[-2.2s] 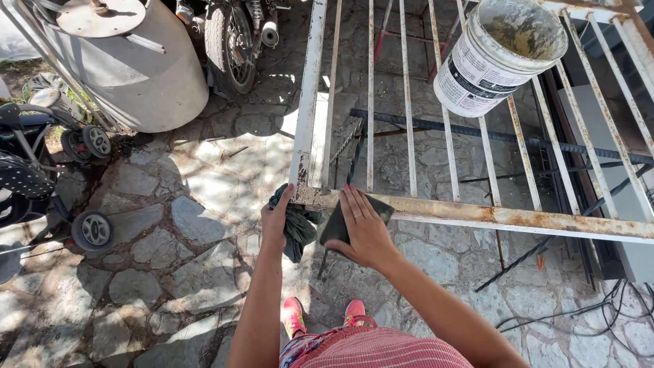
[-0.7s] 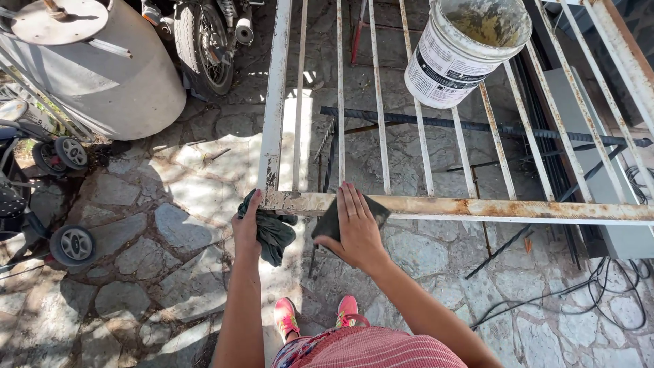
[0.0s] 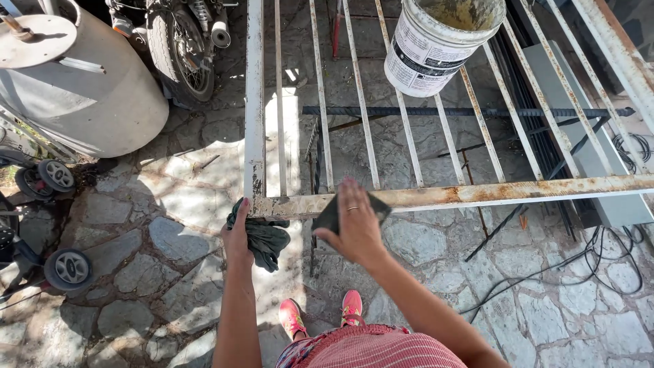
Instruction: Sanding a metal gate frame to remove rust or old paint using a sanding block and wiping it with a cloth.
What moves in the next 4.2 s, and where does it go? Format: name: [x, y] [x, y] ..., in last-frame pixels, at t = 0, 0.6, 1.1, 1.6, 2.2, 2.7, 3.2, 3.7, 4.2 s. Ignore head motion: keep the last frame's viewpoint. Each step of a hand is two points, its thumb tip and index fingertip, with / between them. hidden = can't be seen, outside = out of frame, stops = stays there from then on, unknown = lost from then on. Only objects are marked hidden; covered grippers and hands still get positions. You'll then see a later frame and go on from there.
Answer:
dark sandpaper sheet: [349, 217] [363, 226] [374, 221] [368, 214] [369, 230] [375, 214] [367, 230] [361, 210] [336, 235]
right hand: [311, 235]/[343, 187] [328, 245]/[359, 197] [336, 245]/[369, 198] [328, 238]/[362, 195] [339, 245]/[370, 199] [339, 233]/[373, 192] [337, 244]/[368, 198] [321, 233]/[357, 188] [301, 248]/[328, 195]

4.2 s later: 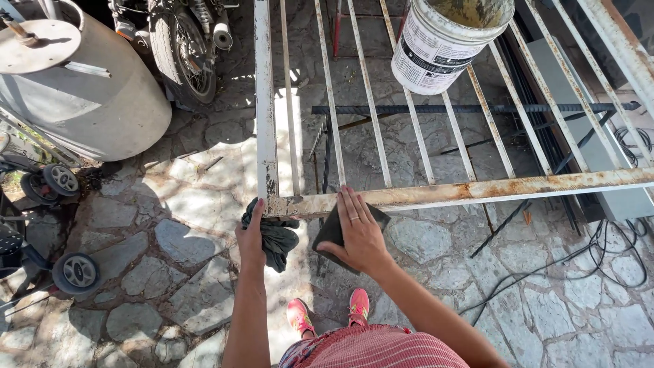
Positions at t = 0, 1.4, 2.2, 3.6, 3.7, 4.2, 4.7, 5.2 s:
dark sandpaper sheet: [350, 233] [397, 225] [405, 211] [419, 190] [393, 196] [395, 197] [412, 193] [415, 187]
right hand: [316, 247]/[341, 194] [359, 232]/[395, 189] [371, 204]/[408, 172] [383, 174]/[422, 156] [361, 186]/[399, 160] [362, 181]/[396, 158] [373, 174]/[410, 154] [374, 167]/[416, 153]

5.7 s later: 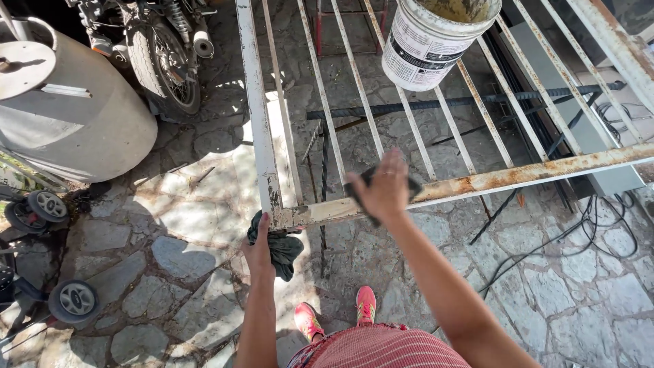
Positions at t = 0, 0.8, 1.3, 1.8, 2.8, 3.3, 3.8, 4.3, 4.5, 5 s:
dark green cloth: [281, 249] [281, 247] [284, 246] [288, 246] [276, 225] [332, 221] [293, 225] [377, 225] [311, 231] [404, 217]
dark sandpaper sheet: [382, 192] [426, 185] [440, 188] [443, 180] [472, 186] [474, 186] [472, 185] [473, 188] stops
left hand: [269, 211]/[251, 235] [268, 212]/[258, 228] [266, 212]/[252, 236] [269, 214]/[248, 238] [327, 238]/[302, 217] [397, 213]/[374, 198] [332, 214]/[299, 205] [373, 216]/[366, 195] [319, 219]/[305, 203] [396, 211]/[391, 193]
right hand: [347, 171]/[389, 154] [390, 159]/[434, 153] [404, 159]/[444, 152] [413, 154]/[450, 142] [445, 169]/[471, 152] [446, 169]/[471, 152] [443, 172]/[471, 153] stops

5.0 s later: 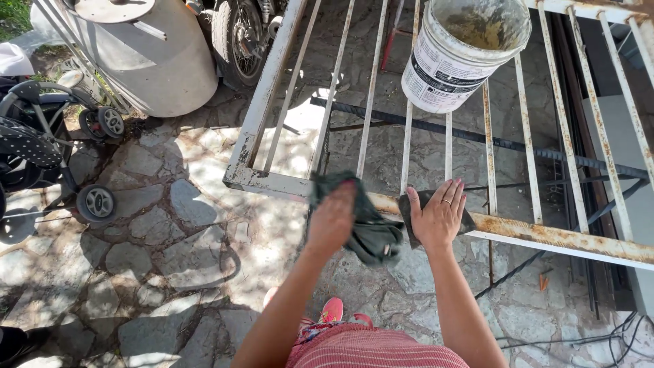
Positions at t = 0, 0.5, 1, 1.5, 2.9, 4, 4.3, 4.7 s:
dark green cloth: [355, 218] [253, 203] [242, 176] [242, 179] [234, 173] stops
dark sandpaper sheet: [435, 216] [439, 220] [308, 203] [315, 202] [302, 195] [305, 197] [307, 198] [286, 199]
left hand: [350, 209]/[351, 190] [257, 180]/[251, 160] [257, 181]/[251, 160] [256, 178]/[251, 158] [252, 183]/[251, 162] stops
right hand: [406, 189]/[448, 182] [412, 196]/[449, 185] [276, 193]/[310, 163] [284, 196]/[326, 167] [272, 191]/[317, 171] [274, 195]/[317, 171] [274, 192]/[322, 174] [252, 199]/[301, 171]

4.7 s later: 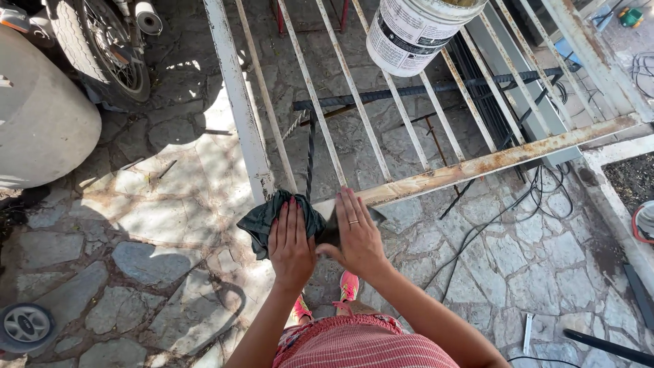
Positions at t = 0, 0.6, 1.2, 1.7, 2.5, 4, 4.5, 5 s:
dark sandpaper sheet: [350, 227] [363, 223] [348, 233] [357, 227] [357, 225] [352, 236] [357, 233] [374, 218]
right hand: [316, 244]/[349, 192] [325, 235]/[356, 193] [320, 264]/[329, 217] [327, 246]/[354, 196] [323, 242]/[351, 194] [328, 244]/[345, 201] [330, 236]/[341, 199] [333, 220]/[361, 185]

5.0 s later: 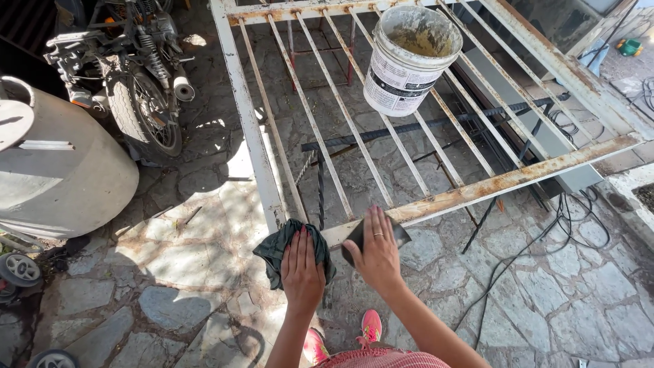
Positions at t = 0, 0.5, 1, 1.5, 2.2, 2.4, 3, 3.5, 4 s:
dark sandpaper sheet: [375, 239] [377, 238] [359, 246] [381, 234] [387, 234] [381, 235] [414, 227] [413, 223] [402, 233]
right hand: [337, 242]/[361, 210] [345, 242]/[366, 209] [330, 252]/[351, 216] [344, 239]/[366, 209] [351, 242]/[379, 210] [340, 252]/[366, 210] [372, 244]/[396, 205] [370, 242]/[392, 203] [374, 252]/[386, 207]

